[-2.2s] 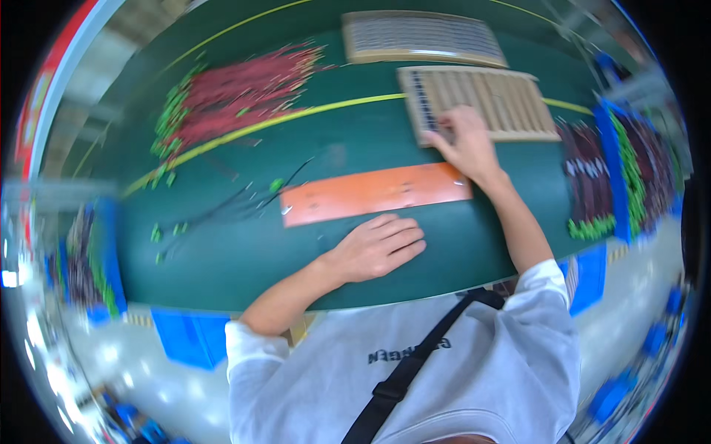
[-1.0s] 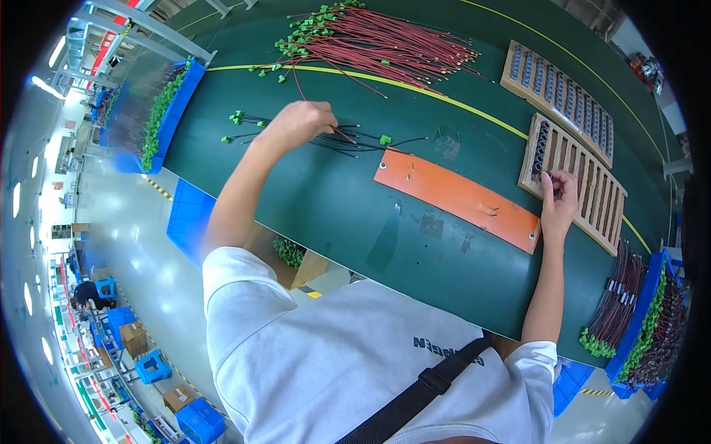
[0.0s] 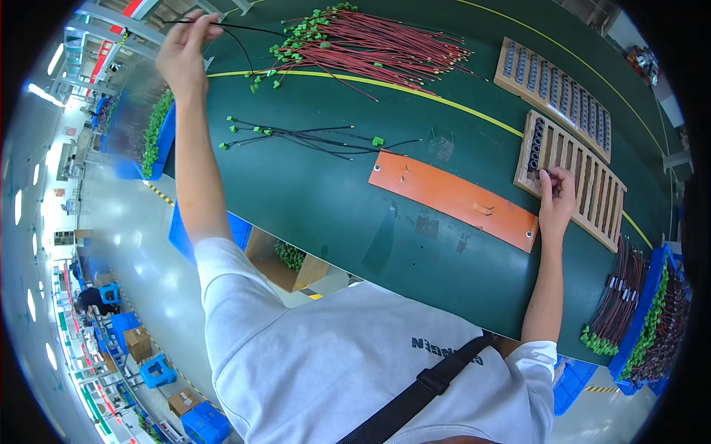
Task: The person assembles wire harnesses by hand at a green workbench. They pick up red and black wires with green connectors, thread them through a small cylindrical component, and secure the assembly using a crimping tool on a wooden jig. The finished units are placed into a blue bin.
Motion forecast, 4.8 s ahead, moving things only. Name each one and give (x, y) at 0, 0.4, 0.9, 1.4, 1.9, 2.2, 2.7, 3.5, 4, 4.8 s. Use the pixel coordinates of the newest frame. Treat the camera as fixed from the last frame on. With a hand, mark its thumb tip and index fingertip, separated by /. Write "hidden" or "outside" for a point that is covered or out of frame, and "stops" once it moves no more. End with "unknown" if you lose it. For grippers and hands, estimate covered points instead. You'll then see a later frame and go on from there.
red and black wire pair with green connectors: (222, 27) (419, 137) (438, 170) (430, 171) (431, 176) (475, 158) (483, 199) (469, 193) stops
dark gray ferrite cylinder: hidden (529, 183) (539, 194) (520, 196) (514, 199) (565, 200) (465, 193) (452, 189) stops
left hand: (204, 19)/(210, 19) (468, 137)/(470, 133) (485, 182)/(483, 178) (491, 191)/(490, 187) (488, 195)/(489, 189) (453, 150)/(454, 146) (446, 189)/(449, 184) (392, 173)/(399, 155) (392, 169)/(402, 152) (394, 183)/(398, 172)
right hand: (543, 173)/(549, 171) (535, 188)/(540, 170) (549, 201)/(546, 182) (525, 200)/(529, 175) (533, 199)/(518, 180) (579, 206)/(570, 184) (481, 195)/(461, 182) (467, 186)/(451, 177) (458, 186)/(441, 180) (462, 185)/(447, 177)

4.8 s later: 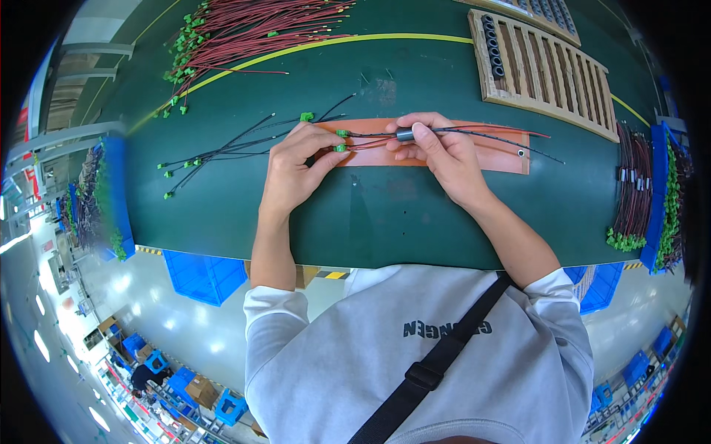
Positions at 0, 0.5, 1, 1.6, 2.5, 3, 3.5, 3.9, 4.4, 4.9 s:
red and black wire pair with green connectors: (433, 131) (431, 123) (409, 126) (364, 116) (365, 80) (370, 83) (374, 92) (377, 98) (377, 92) (408, 136)
dark gray ferrite cylinder: (405, 134) (406, 135) (392, 139) (398, 146) (401, 138) (402, 137) (402, 134) (402, 135) (396, 133) (387, 146)
left hand: (342, 154)/(341, 140) (353, 150)/(351, 124) (352, 153)/(358, 131) (312, 107)/(325, 74) (356, 148)/(352, 138) (372, 146)/(368, 140) (378, 159)/(374, 154) (375, 157)/(368, 157) (394, 146)/(386, 145) (404, 147)/(401, 126)
right hand: (419, 126)/(398, 123) (413, 124)/(396, 124) (381, 142)/(375, 140) (388, 148)/(389, 153) (400, 114)/(391, 134) (400, 113)/(394, 133) (402, 111)/(393, 129) (401, 112)/(394, 131) (404, 119)/(397, 120) (458, 126)/(458, 120)

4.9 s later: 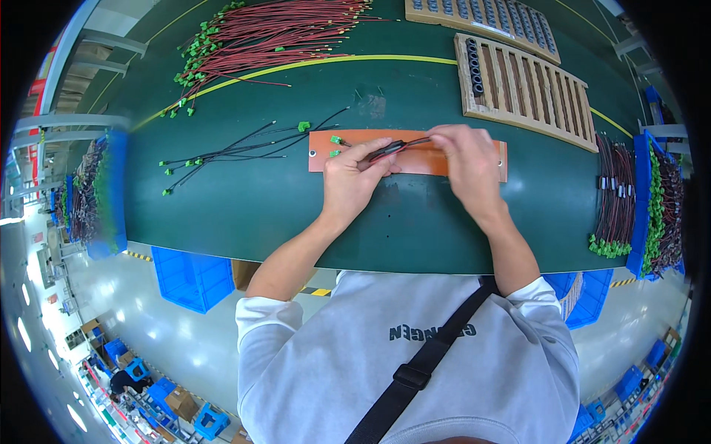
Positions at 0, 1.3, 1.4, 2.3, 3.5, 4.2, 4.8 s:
red and black wire pair with green connectors: (394, 147) (433, 150) (433, 151) (412, 154) (432, 153) (442, 155) (451, 150)
dark gray ferrite cylinder: (375, 155) (408, 149) (408, 150) (394, 154) (426, 151) (437, 153) hidden
left hand: (390, 157)/(389, 138) (430, 152)/(432, 153) (430, 153)/(432, 154) (388, 136)/(390, 136) (419, 155)/(426, 138) (437, 162)/(447, 136) (478, 156)/(473, 159)
right hand: (440, 137)/(439, 132) (459, 147)/(451, 146) (458, 146)/(451, 145) (461, 154)/(470, 161) (464, 157)/(472, 163) (492, 153)/(499, 166) (487, 152)/(494, 161)

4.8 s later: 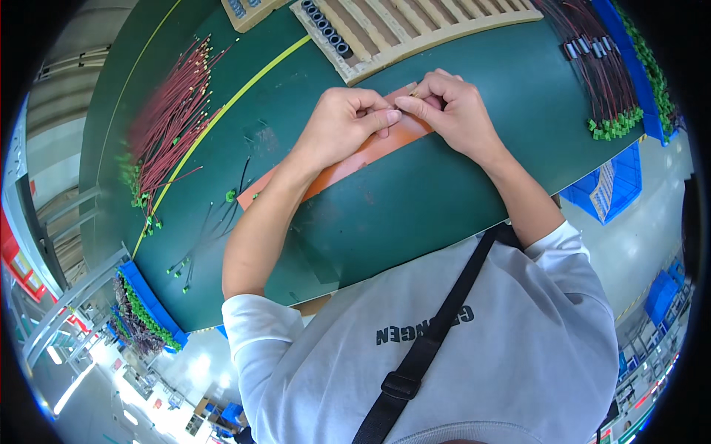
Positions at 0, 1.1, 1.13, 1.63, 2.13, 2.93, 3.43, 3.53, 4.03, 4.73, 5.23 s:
red and black wire pair with green connectors: (361, 131) (352, 144) (352, 143) (355, 143) (351, 142) (340, 147) (339, 147) (348, 156) (346, 154) (327, 157) (334, 155)
dark gray ferrite cylinder: hidden (342, 149) (345, 148) (348, 148) (343, 147) (335, 152) (332, 151) (344, 159) (340, 158) (324, 156) (331, 159)
left hand: (393, 116)/(393, 121) (340, 162)/(337, 140) (340, 162)/(338, 139) (335, 164)/(337, 133) (349, 156)/(340, 133) (348, 158)/(339, 137) (342, 160)/(343, 148) (347, 165)/(350, 155) (346, 165)/(349, 154) (312, 147)/(341, 150) (334, 159)/(349, 147)
right hand: (400, 106)/(417, 108) (396, 102)/(423, 108) (396, 102)/(424, 108) (398, 98)/(425, 107) (395, 98)/(418, 102) (369, 108)/(355, 115) (379, 103)/(365, 122) (374, 99)/(361, 117) (373, 91)/(355, 107) (372, 128)/(366, 153) (369, 84)/(347, 99)

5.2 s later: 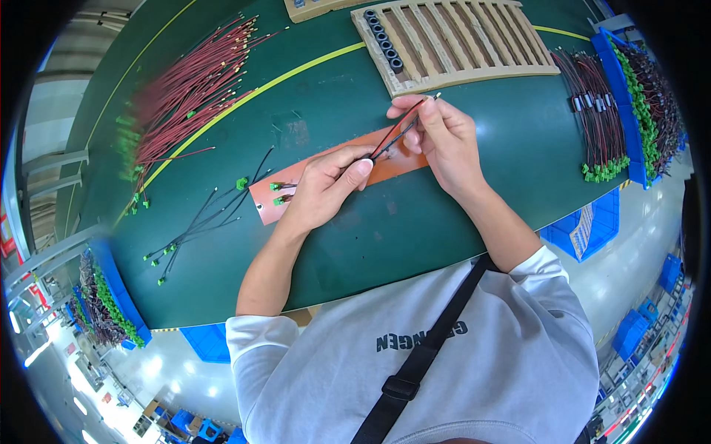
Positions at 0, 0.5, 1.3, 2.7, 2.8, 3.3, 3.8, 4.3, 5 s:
red and black wire pair with green connectors: (371, 158) (375, 157) (368, 148) (370, 148) (370, 149) (364, 165) (374, 169) (622, 101) (610, 114)
dark gray ferrite cylinder: (363, 162) (366, 161) (357, 154) (359, 154) (360, 155) (354, 170) (362, 176) (622, 94) (610, 105)
left hand: (369, 162)/(380, 154) (371, 164)/(380, 153) (361, 158)/(367, 143) (365, 161)/(370, 144) (367, 163)/(372, 146) (361, 173)/(362, 148) (356, 185)/(349, 180) (419, 235)/(423, 229) (419, 230)/(422, 223)
right hand: (424, 99)/(395, 109) (419, 106)/(396, 113) (422, 112)/(406, 120) (424, 104)/(420, 109) (428, 104)/(424, 109) (374, 160)/(362, 159) (378, 176)/(359, 168) (621, 107)/(618, 89) (608, 107)/(611, 109)

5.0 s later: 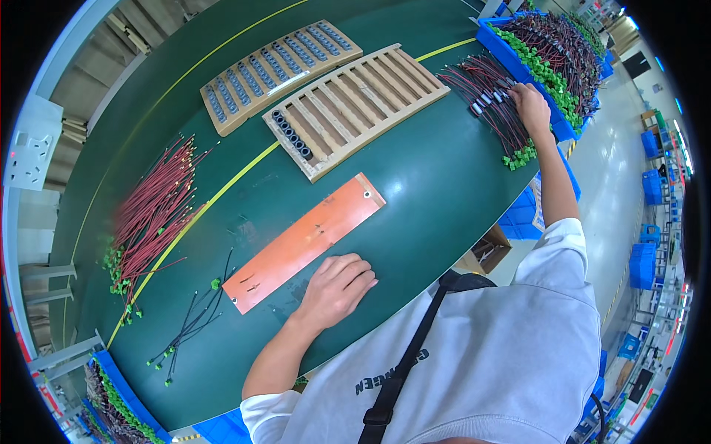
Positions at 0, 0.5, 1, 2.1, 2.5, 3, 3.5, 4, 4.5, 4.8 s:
red and black wire pair with green connectors: hidden hidden hidden hidden hidden (149, 297) (82, 335) (97, 325) (253, 267) (255, 274)
dark gray ferrite cylinder: (308, 155) (308, 155) (308, 155) (308, 155) (308, 155) (308, 151) (311, 150) (312, 143) (323, 176) (314, 192)
left hand: (371, 282)/(370, 275) (373, 282)/(373, 275) (351, 285)/(346, 279) (181, 341)/(179, 338) (144, 316)/(140, 300) (157, 271)/(155, 267) (73, 348)/(66, 343) (77, 312)/(74, 300) (283, 240)/(282, 233) (292, 241)/(290, 235)
right hand: (511, 90)/(515, 90) (507, 93)/(508, 86) (307, 152)/(313, 137) (312, 145)/(316, 134) (312, 144)/(316, 134) (312, 146)/(316, 135) (310, 145)/(315, 135) (315, 137)/(318, 128) (342, 162)/(323, 148) (333, 179)/(316, 160)

